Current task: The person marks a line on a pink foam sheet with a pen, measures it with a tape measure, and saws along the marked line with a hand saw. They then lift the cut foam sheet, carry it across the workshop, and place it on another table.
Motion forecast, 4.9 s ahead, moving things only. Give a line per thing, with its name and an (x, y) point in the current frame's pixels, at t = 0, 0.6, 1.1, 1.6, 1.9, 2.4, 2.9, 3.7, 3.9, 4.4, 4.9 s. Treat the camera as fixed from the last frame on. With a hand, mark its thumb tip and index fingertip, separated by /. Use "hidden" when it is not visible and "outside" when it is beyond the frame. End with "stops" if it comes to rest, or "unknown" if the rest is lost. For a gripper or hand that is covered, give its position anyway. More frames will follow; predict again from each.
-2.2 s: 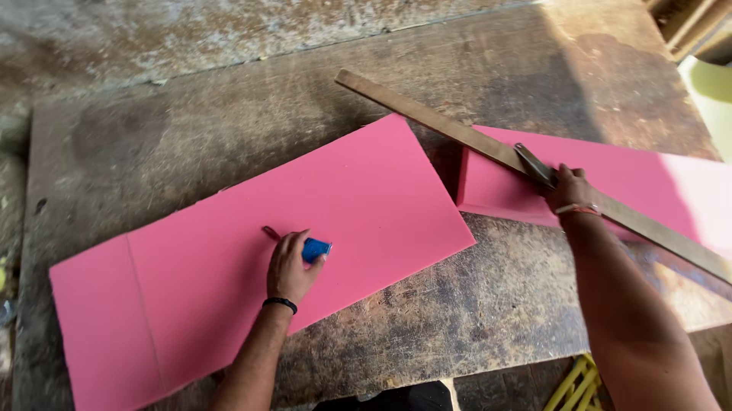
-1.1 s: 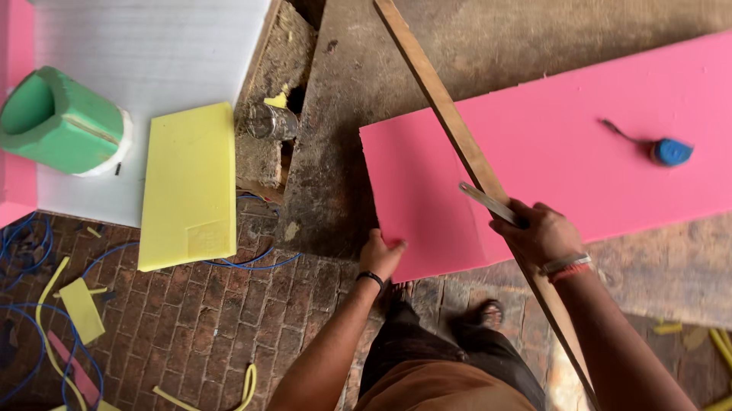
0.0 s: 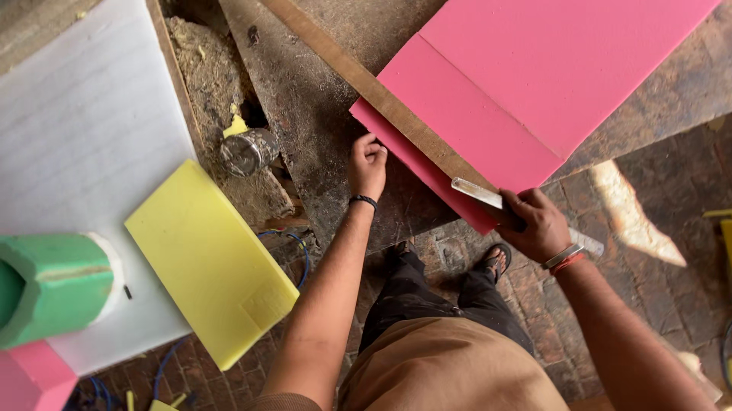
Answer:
long wooden straightedge: (480, 192) (488, 222) (486, 220) (487, 223) (483, 218) (482, 222) (474, 201) (470, 189) (465, 182) stops
metal saw blade: (503, 203) (499, 221) (502, 224) (517, 234) (514, 232) (514, 234) (441, 217) (421, 232) (428, 186) hidden hidden
left hand: (384, 145)/(374, 132) (353, 96)/(355, 101) (351, 100)/(354, 103) (348, 102)/(351, 101) (346, 104)/(349, 104) (346, 105)/(348, 103) (347, 85)/(336, 70) (419, 139)/(399, 124) (421, 133)/(399, 126) stops
right hand: (499, 228)/(501, 190) (491, 245)/(494, 206) (492, 248)/(498, 211) (498, 260)/(512, 223) (500, 256)/(512, 222) (504, 255)/(513, 228) (447, 248)/(450, 228) (432, 249)/(434, 236) (436, 207)/(432, 187) (428, 168)/(436, 174) (428, 175)/(439, 178)

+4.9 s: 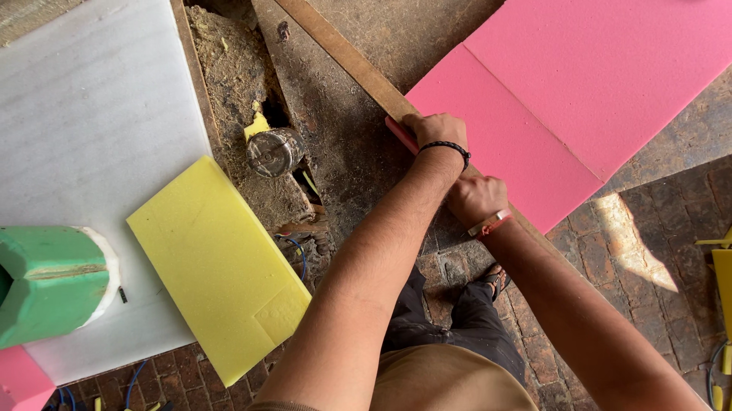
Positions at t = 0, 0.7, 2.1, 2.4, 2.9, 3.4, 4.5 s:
long wooden straightedge: (492, 196) (508, 225) (479, 185) (495, 210) (504, 218) (434, 216) (219, 274)
metal saw blade: hidden (531, 271) hidden (492, 231) (572, 279) (539, 223) (612, 144)
left hand: (453, 148)/(432, 135) (436, 151)/(417, 148) (443, 134)/(428, 129) (430, 125)/(422, 134) (481, 176)/(411, 156) (428, 188)/(384, 187) (392, 208)/(378, 186)
right hand: (451, 190)/(461, 195) (570, 301)/(545, 275) (460, 192)/(442, 173) (534, 265)/(509, 238) (609, 334)/(618, 304) (554, 278)/(551, 273) (588, 215)/(577, 213)

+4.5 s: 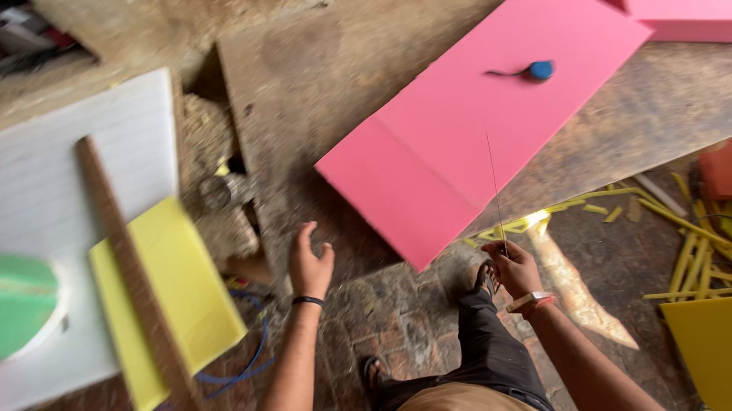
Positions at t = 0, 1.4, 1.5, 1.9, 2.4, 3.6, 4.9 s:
metal saw blade: (495, 188) (600, 23) (595, 21) (567, 7) (396, 181) (517, 37) (395, 82)
blue tape measure: (540, 71) (457, 139) (437, 164) (371, 248) (355, 247) (351, 201) (305, 167)
left hand: (325, 242)/(313, 223) (449, 155)/(440, 157) (432, 178)/(425, 183) (376, 253)/(366, 253) (357, 251)/(350, 248) (356, 214)/(356, 213) (314, 186)/(315, 184)
right hand: (490, 247)/(484, 247) (589, 49)/(596, 48) (588, 47)/(594, 46) (585, 48)/(596, 39) (443, 181)/(439, 174) (506, 95)/(500, 96) (410, 120)/(406, 126)

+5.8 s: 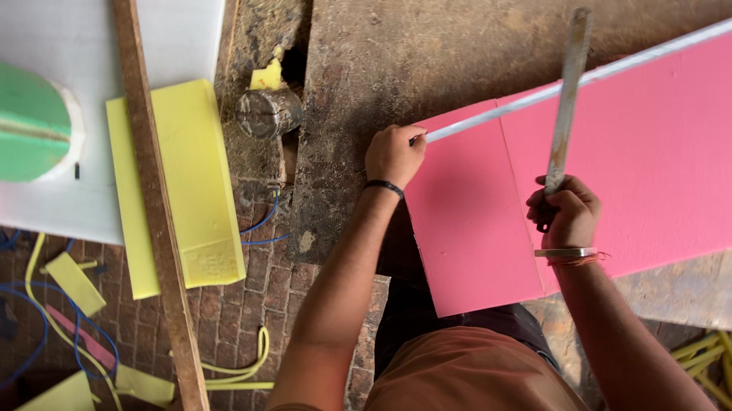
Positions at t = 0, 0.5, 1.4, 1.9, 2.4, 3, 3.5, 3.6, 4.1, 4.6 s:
large pink foam sheet: (595, 171) (595, 171) (594, 168) (561, 153) (539, 181) stops
metal saw blade: (567, 108) (649, 173) (631, 181) (576, 153) (428, 312) (424, 269) (450, 298) (498, 318) (595, 337) (564, 330)
blue tape measure: (413, 142) (384, 167) (340, 207) stops
left hand: (421, 136)/(422, 130) (408, 153)/(391, 132) (419, 156)/(393, 148) (395, 271)/(380, 262) (392, 287)/(387, 278) (495, 267)/(465, 252) (473, 243)/(459, 234) (486, 256)/(459, 239) (483, 265)/(429, 246) (416, 291)/(392, 285)
right hand: (554, 198)/(540, 182) (605, 238)/(596, 226) (613, 255)/(611, 253) (631, 207)/(625, 202) (480, 322)/(469, 319) (502, 299)/(516, 298) (523, 320)/(506, 313) (555, 334)/(535, 326) (672, 370)/(652, 359) (647, 371)/(631, 354)

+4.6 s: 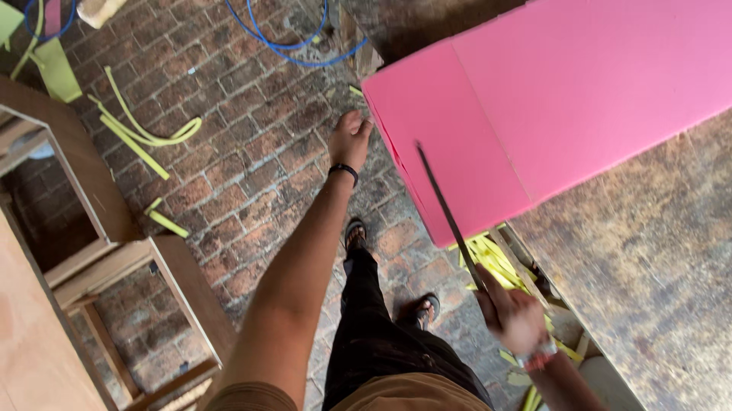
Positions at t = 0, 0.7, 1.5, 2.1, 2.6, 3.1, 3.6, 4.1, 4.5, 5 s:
large pink foam sheet: (549, 103) (568, 112) (560, 115) stops
metal saw blade: (451, 221) (442, 121) (429, 136) (425, 136) (426, 140) (436, 159) (457, 187) (468, 204) (479, 224) (471, 222)
left hand: (375, 118)/(359, 108) (485, 213)/(488, 213) (395, 119)/(395, 116) (420, 113)/(410, 111) (420, 113)/(408, 112) (419, 113)/(409, 111) (438, 145)/(425, 147) (435, 143)/(419, 141) (434, 144)/(416, 142) (456, 170)/(421, 155)
right hand: (478, 295)/(482, 266) (457, 184)/(459, 158) (464, 182)/(456, 163) (444, 165)/(438, 148) (440, 171)/(436, 156) (461, 193)/(452, 174) (483, 223)/(473, 201) (492, 243)/(485, 221) (507, 269)/(498, 245) (500, 264)/(492, 242)

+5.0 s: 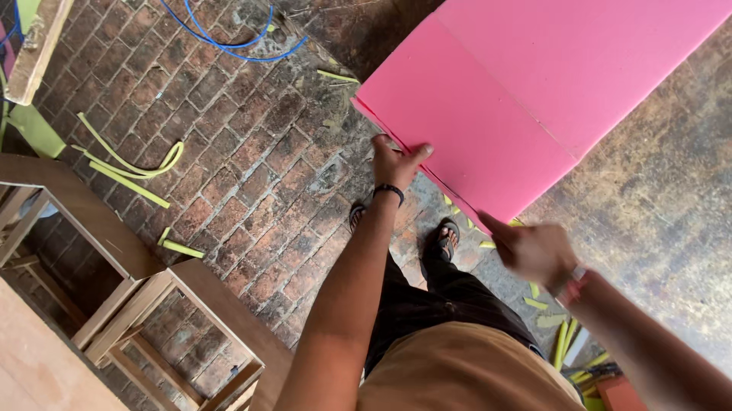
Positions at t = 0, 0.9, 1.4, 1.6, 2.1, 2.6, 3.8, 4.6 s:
metal saw blade: (455, 194) (457, 201) (457, 206) (490, 231) (476, 229) (463, 205) (458, 230) (395, 73)
thin pink foam strip: hidden hidden (405, 155) (405, 155) (404, 156) (405, 153) (366, 194) (248, 145)
left hand: (429, 142)/(391, 132) (447, 171)/(404, 154) (460, 180)/(425, 157) (457, 176)/(429, 158) (453, 174)/(420, 150) (453, 172)/(422, 152) (372, 196)/(357, 183) (247, 171)/(247, 155)
right hand: (493, 232)/(481, 210) (496, 237)/(475, 213) (501, 244)/(483, 222) (538, 285)/(520, 257) (532, 271)/(512, 248) (500, 243)/(485, 224) (501, 264)/(484, 246) (395, 116)/(390, 133)

